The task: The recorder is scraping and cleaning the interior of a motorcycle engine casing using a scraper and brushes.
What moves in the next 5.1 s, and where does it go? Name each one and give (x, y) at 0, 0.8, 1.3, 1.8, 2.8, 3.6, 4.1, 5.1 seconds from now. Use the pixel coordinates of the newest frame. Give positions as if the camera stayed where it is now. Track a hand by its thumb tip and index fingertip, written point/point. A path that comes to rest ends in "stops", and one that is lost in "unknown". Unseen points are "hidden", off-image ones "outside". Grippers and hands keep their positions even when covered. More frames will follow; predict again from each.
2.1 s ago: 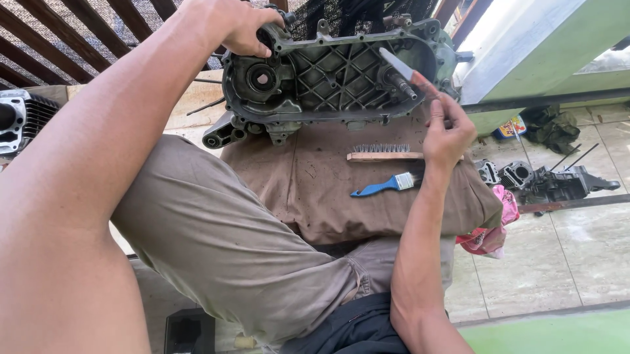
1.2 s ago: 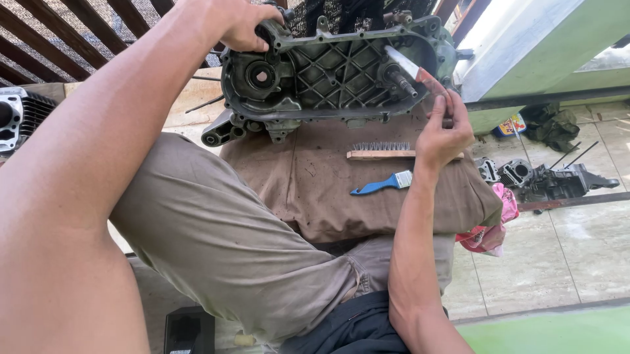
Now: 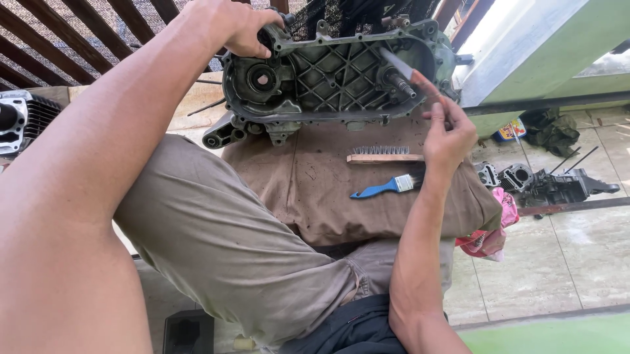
right hand: (436, 106)/(439, 95) (431, 102)/(440, 99) (432, 102)/(441, 103) (431, 105)/(440, 100) (442, 100)/(451, 99) (439, 103)/(449, 101) (434, 103)/(441, 107) (434, 104)/(443, 109)

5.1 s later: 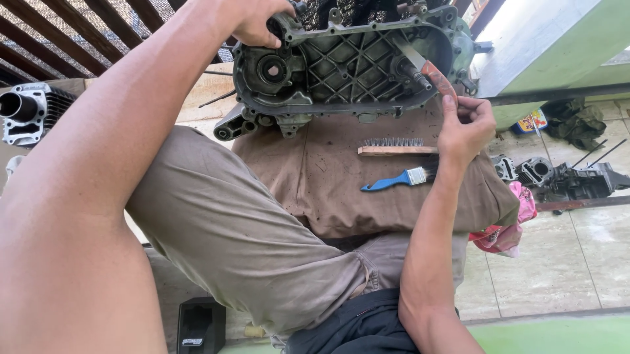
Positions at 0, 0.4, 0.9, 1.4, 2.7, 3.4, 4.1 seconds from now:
right hand: (447, 97)/(457, 103) (458, 94)/(468, 98) (442, 103)/(453, 105) (432, 110)/(448, 107) (455, 97)/(471, 84) (442, 94)/(454, 85) (453, 89)/(464, 83)

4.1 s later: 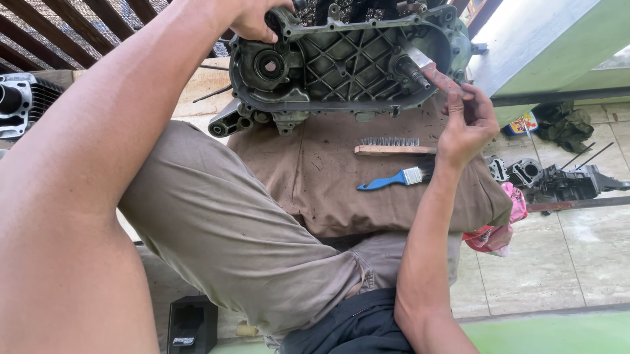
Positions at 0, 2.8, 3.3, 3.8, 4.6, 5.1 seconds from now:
left hand: (272, 41)/(291, 10) (237, 64)/(253, 25) unknown
right hand: (450, 91)/(462, 86) (436, 102)/(445, 92) (443, 97)/(445, 91) (441, 95)/(449, 87) (441, 97)/(444, 83) (430, 100)/(436, 87)

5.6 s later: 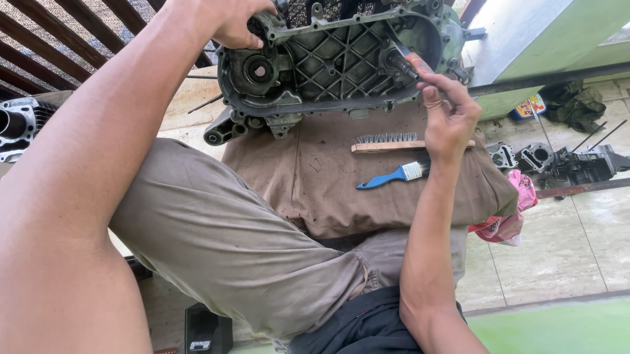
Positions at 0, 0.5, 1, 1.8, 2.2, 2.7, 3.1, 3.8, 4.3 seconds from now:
orange-handled scraper knife: (413, 60) (410, 60) (410, 60) (382, 63) (379, 63) (386, 59) (384, 63) (382, 62) (377, 62)
right hand: (422, 87)/(426, 74) (426, 85)/(425, 74) (426, 86)/(428, 73) (379, 89)/(380, 72) (371, 91)/(380, 74) (384, 85)/(380, 72) (383, 89)/(380, 76) (379, 89)/(385, 70) (369, 92)/(370, 71)

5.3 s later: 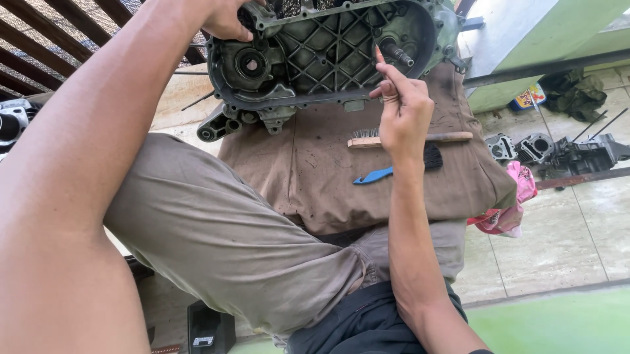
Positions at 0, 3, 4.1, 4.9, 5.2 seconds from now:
right hand: (383, 81)/(379, 64) (368, 86)/(368, 70) (380, 88)/(382, 71) (379, 80)/(385, 68) (378, 79)/(387, 67)

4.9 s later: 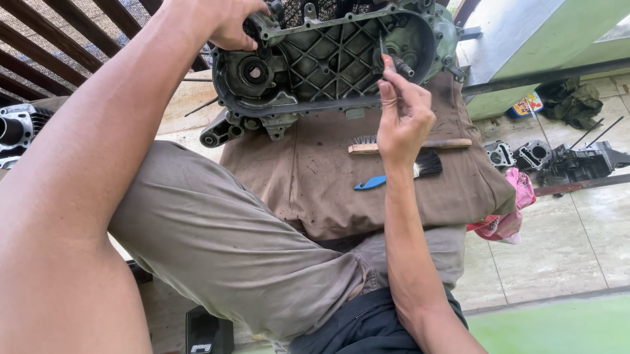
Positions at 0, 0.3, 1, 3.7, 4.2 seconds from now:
orange-handled scraper knife: (387, 60) (387, 61) (383, 61) (413, 42) (403, 59)
left hand: (253, 51)/(265, 13) (252, 50)/(264, 12) (252, 50)/(265, 13) (270, 55)/(280, 17) (273, 45)/(282, 5)
right hand: (381, 84)/(387, 73) (380, 83)/(389, 72) (372, 87)/(381, 77) (421, 71)/(414, 52) (392, 86)/(389, 79)

